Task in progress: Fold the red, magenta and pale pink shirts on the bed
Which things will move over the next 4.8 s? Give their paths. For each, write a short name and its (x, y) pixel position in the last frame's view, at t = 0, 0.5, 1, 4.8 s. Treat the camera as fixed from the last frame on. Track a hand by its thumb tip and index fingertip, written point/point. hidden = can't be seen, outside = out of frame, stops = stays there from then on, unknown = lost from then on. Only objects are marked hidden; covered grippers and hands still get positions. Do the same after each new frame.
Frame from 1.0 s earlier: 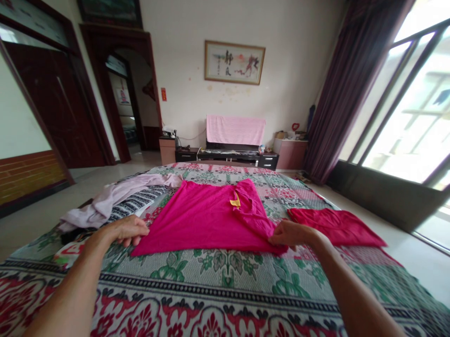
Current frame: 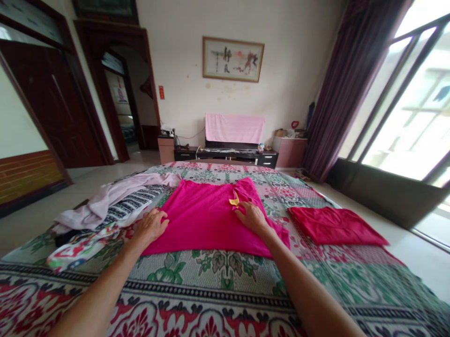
magenta shirt: (209, 215) (210, 215) (217, 216) (220, 215)
right hand: (238, 210)/(238, 208) (259, 205)/(257, 203) (304, 211)/(305, 206) (313, 247)/(318, 255)

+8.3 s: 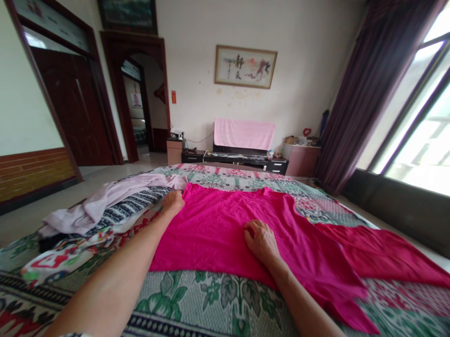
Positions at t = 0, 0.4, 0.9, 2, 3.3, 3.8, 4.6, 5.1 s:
magenta shirt: (229, 227) (228, 228) (227, 230) (234, 236) (231, 216) stops
left hand: (180, 199)/(179, 197) (177, 196)/(179, 191) (180, 201)/(180, 198) (138, 273)/(139, 266) (158, 217)/(163, 215) (161, 216)/(162, 208) (159, 217)/(164, 214) (164, 216)/(167, 213)
right hand: (248, 231)/(244, 229) (248, 231)/(244, 229) (248, 230)/(244, 229) (338, 319)/(333, 305) (309, 221)/(303, 226) (309, 217)/(308, 219) (316, 234)/(304, 224) (283, 220)/(275, 213)

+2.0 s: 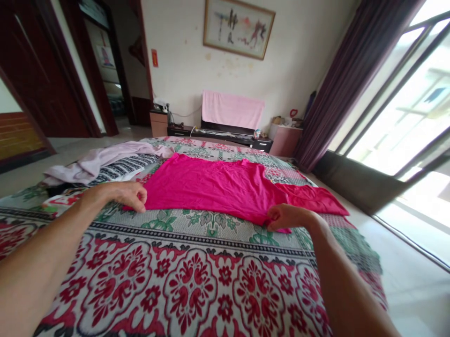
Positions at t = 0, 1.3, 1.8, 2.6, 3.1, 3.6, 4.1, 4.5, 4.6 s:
magenta shirt: (212, 186) (212, 176) stops
left hand: (140, 209)/(139, 207) (151, 175)/(155, 175) (153, 175)/(153, 171) (151, 177)/(155, 176) (155, 177)/(157, 175) (153, 174)/(155, 171) (153, 175)/(155, 171) (153, 179)/(158, 179) (149, 186)/(158, 184)
right hand: (272, 228)/(272, 224) (269, 179)/(266, 183) (271, 178)/(271, 180) (274, 190)/(268, 184) (253, 180)/(248, 176) (250, 176)/(248, 174) (248, 180)/(246, 178) (245, 186)/(241, 187) (246, 195)/(241, 193)

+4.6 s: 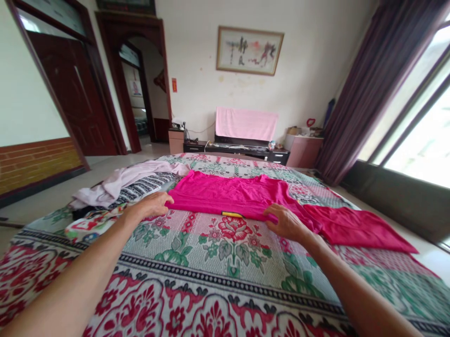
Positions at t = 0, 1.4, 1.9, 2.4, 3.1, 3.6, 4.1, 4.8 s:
magenta shirt: (229, 196) (228, 204) stops
left hand: (164, 208)/(173, 204) (157, 206)/(159, 210) (190, 205)/(196, 204) (259, 225)/(259, 226) (258, 225)/(259, 221) (261, 212)/(257, 212) (261, 208)/(258, 203) (281, 236)/(269, 214)
right hand: (269, 220)/(264, 217) (279, 227)/(270, 231) (310, 220)/(314, 229) (297, 222)/(298, 225) (310, 216)/(311, 223) (316, 237)/(320, 240) (320, 232)/(325, 236) (321, 234)/(324, 238)

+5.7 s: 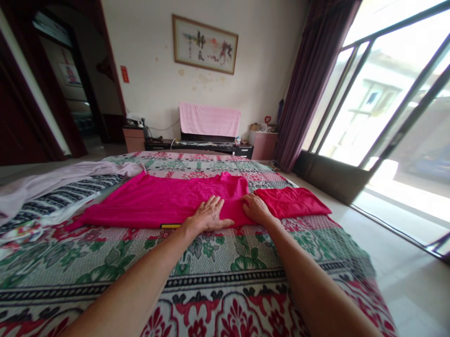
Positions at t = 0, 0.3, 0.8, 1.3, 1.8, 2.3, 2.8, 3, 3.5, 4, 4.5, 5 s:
left hand: (232, 221)/(224, 201) (217, 206)/(215, 193) (217, 209)/(218, 202) (188, 205)/(188, 195) (80, 208)/(75, 218) (95, 217)/(87, 219) (93, 212)/(93, 205) (97, 207)/(92, 213) (93, 210)/(92, 212) (93, 216)/(98, 205) (85, 223)/(96, 222) unknown
right hand: (245, 205)/(240, 201) (249, 203)/(244, 199) (249, 204)/(243, 203) (249, 203)/(244, 202) (249, 202)/(244, 202) (207, 224)/(201, 220) (219, 225)/(205, 223) (220, 225)/(206, 222) (220, 225)/(206, 222) (219, 223)/(212, 223) (222, 221)/(214, 225) (219, 225)/(211, 229)

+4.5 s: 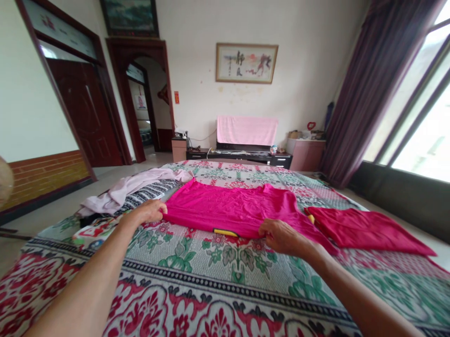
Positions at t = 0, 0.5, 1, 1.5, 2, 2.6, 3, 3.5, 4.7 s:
right hand: (272, 237)/(263, 239) (270, 241)/(260, 244) (292, 216)/(283, 215) (291, 218)/(289, 213) (285, 217)/(279, 210) (263, 228)/(258, 216) (267, 229)/(262, 219) (267, 228)/(262, 217) (247, 191)/(243, 191)

